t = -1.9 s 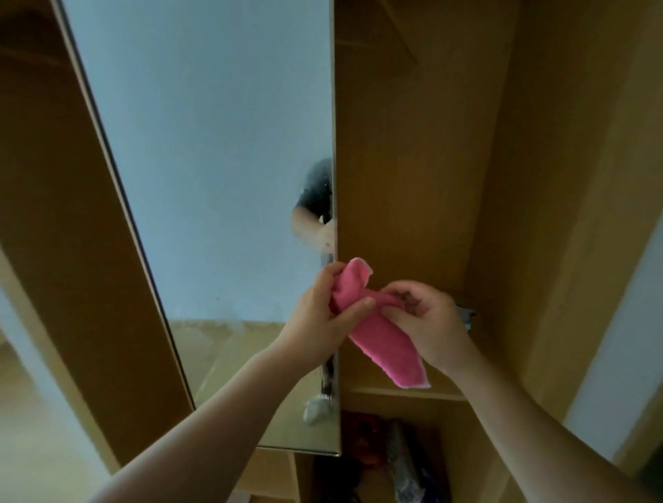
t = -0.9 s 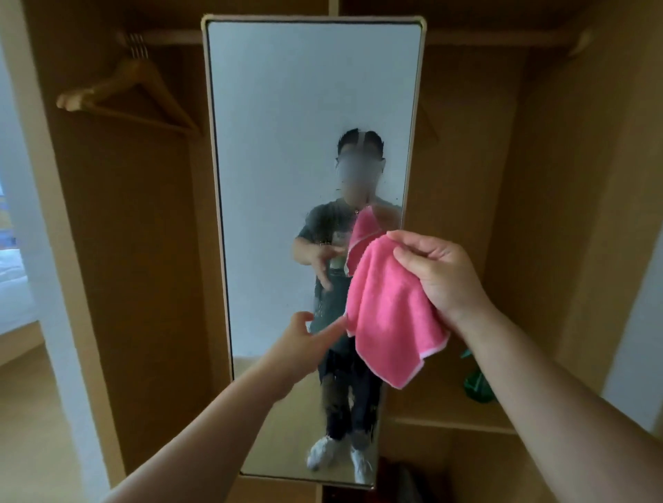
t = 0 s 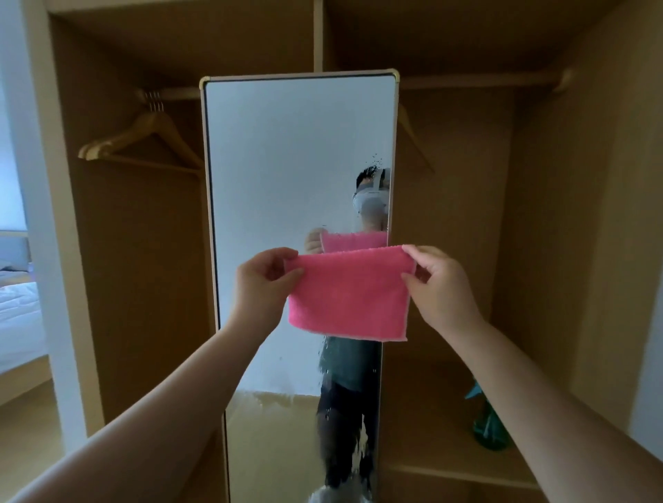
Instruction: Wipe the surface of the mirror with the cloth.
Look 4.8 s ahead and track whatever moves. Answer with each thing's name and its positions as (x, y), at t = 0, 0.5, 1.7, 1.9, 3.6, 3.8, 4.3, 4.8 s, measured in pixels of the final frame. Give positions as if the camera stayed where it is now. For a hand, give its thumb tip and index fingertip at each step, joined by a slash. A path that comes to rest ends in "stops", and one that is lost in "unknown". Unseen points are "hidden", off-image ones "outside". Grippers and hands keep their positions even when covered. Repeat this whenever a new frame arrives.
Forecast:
pink cleaning cloth: (350, 294) (322, 232) (361, 155) (360, 154) (370, 171) (367, 195) (363, 203) (349, 153)
left hand: (297, 272)/(298, 255) (276, 203)/(276, 203) (231, 135)/(234, 133) (220, 148)/(214, 129) (216, 170)/(221, 156) (212, 172)/(211, 153) (213, 177)/(213, 160) (217, 177)/(221, 165)
right hand: (405, 272)/(404, 238) (376, 199)/(367, 202) (342, 131)/(364, 98) (334, 136)/(354, 112) (346, 160)/(359, 134) (345, 184)/(357, 158) (342, 189)/(352, 162) (324, 137)/(333, 108)

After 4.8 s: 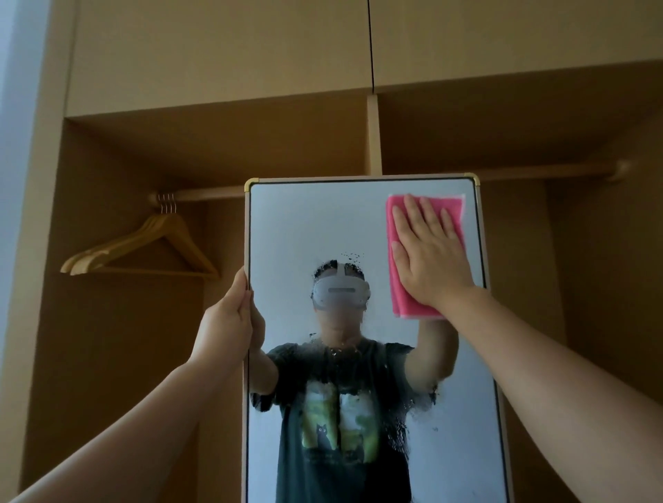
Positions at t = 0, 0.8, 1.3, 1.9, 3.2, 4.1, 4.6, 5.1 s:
pink cleaning cloth: (427, 256) (414, 250) (397, 324) (384, 347) (353, 260) (333, 367) (312, 286) (294, 231)
left hand: (248, 293)/(252, 276) (242, 292)/(240, 266) (242, 292)/(241, 266) (242, 292)/(241, 265) (241, 292)/(239, 263) (241, 296)/(239, 264) (244, 299)/(244, 267) (244, 304)/(245, 270)
right hand: (395, 238)/(399, 204) (382, 237)/(390, 202) (363, 313)/(367, 274) (351, 337)/(349, 296) (315, 247)/(325, 214) (300, 364)/(295, 319) (278, 277)/(278, 242) (259, 222)/(261, 188)

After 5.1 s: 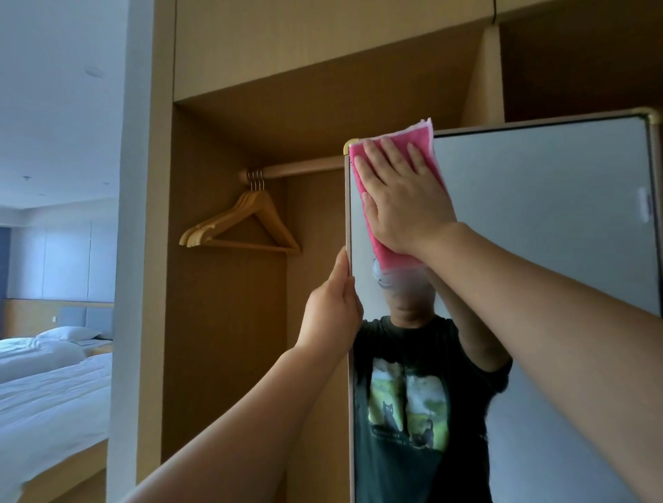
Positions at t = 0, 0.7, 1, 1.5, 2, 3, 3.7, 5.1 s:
pink cleaning cloth: (399, 197) (390, 256) (392, 318) (392, 347) (394, 345) (395, 378) (399, 473) (462, 382)
left hand: (348, 275)/(347, 240) (354, 287)/(351, 247) (349, 294)/(351, 256) (344, 327)/(357, 293) (349, 439)/(360, 411) outside/(365, 462) outside/(372, 470) (351, 482)/(358, 480)
right hand: (362, 189)/(361, 152) (356, 252)/(356, 210) (350, 317)/(354, 268) (350, 345)/(354, 298) (357, 348)/(356, 301) (355, 374)/(362, 329) (356, 472)/(365, 422) (417, 378)/(423, 327)

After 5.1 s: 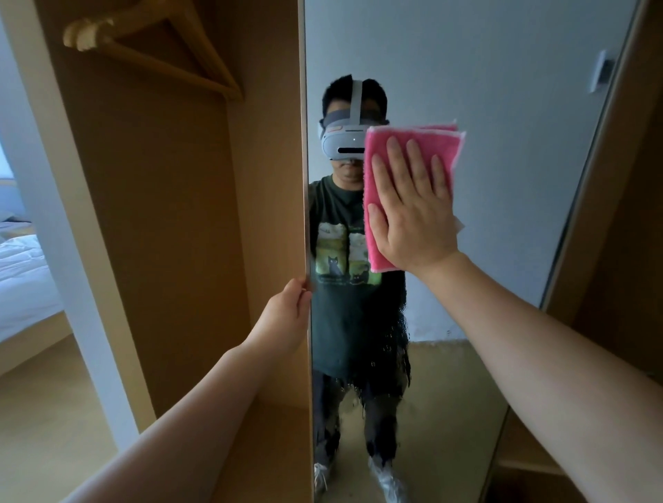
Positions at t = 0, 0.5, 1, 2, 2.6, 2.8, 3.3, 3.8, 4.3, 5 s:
pink cleaning cloth: (411, 198) (412, 263) (409, 296) (484, 206) (489, 300) (488, 314) (516, 272) (544, 202) (523, 285) (518, 300)
left hand: (307, 291)/(313, 289) (307, 291)/(314, 289) (306, 290)/(315, 292) (306, 291)/(314, 294) (305, 291)/(313, 291) (305, 291)/(314, 287) (305, 291)/(313, 285) (305, 292)/(313, 292) (306, 291)/(314, 291) (305, 320)/(327, 316)
right hand: (371, 197)/(380, 148) (373, 263)/(383, 219) (376, 299)/(380, 259) (442, 204)/(456, 155) (456, 296)/(476, 257) (456, 310)/(476, 273) (475, 263)/(496, 218) (501, 196)/(528, 147) (487, 278)/(512, 238) (479, 297)/(507, 260)

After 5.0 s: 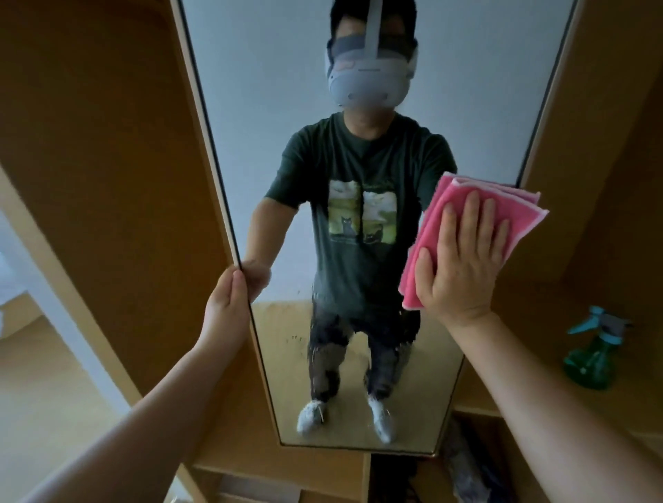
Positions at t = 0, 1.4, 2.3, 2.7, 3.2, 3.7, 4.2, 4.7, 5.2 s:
pink cleaning cloth: (466, 244) (460, 261) (433, 361) (430, 361) (423, 298) (419, 273) (398, 330) (380, 369) (369, 340)
left hand: (236, 272)/(262, 267) (251, 333)/(261, 332) (249, 343)/(260, 342) (250, 342)/(261, 340) (250, 339)/(260, 330) (248, 341)/(255, 324) (247, 346)/(257, 337) stops
right hand: (425, 241)/(455, 196) (427, 257)/(450, 212) (407, 357)/(419, 322) (404, 356)/(415, 320) (392, 298)/(403, 250) (384, 274)/(394, 225) (368, 332)/(374, 294) (355, 370)/(357, 336) (344, 344)/(343, 306)

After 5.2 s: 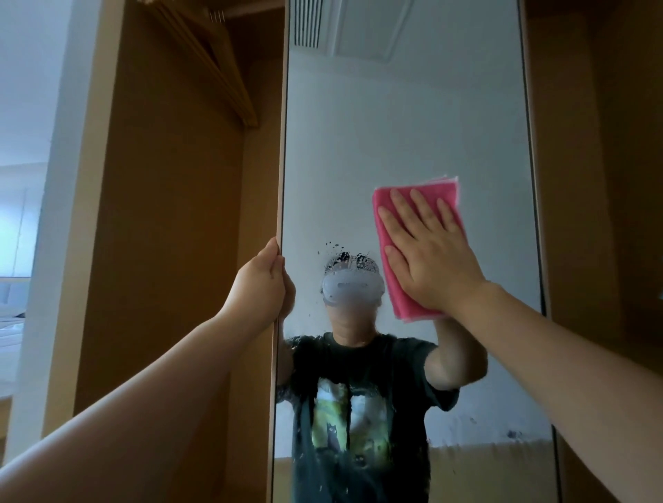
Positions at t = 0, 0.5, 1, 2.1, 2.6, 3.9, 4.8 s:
pink cleaning cloth: (420, 249) (410, 147) (400, 167) (357, 275) (329, 174) (322, 302) (321, 319)
left hand: (273, 250)/(285, 251) (274, 251)/(288, 243) (274, 251)/(290, 249) (275, 253)/(282, 237) (273, 255)/(285, 238) (265, 331)/(288, 320) (259, 396)/(289, 389)
right hand: (390, 247)/(386, 211) (376, 133)/(380, 98) (369, 164)/(370, 127) (329, 272)/(322, 235) (294, 166)/(294, 131) (288, 308)/(285, 263) (282, 320)/(287, 272)

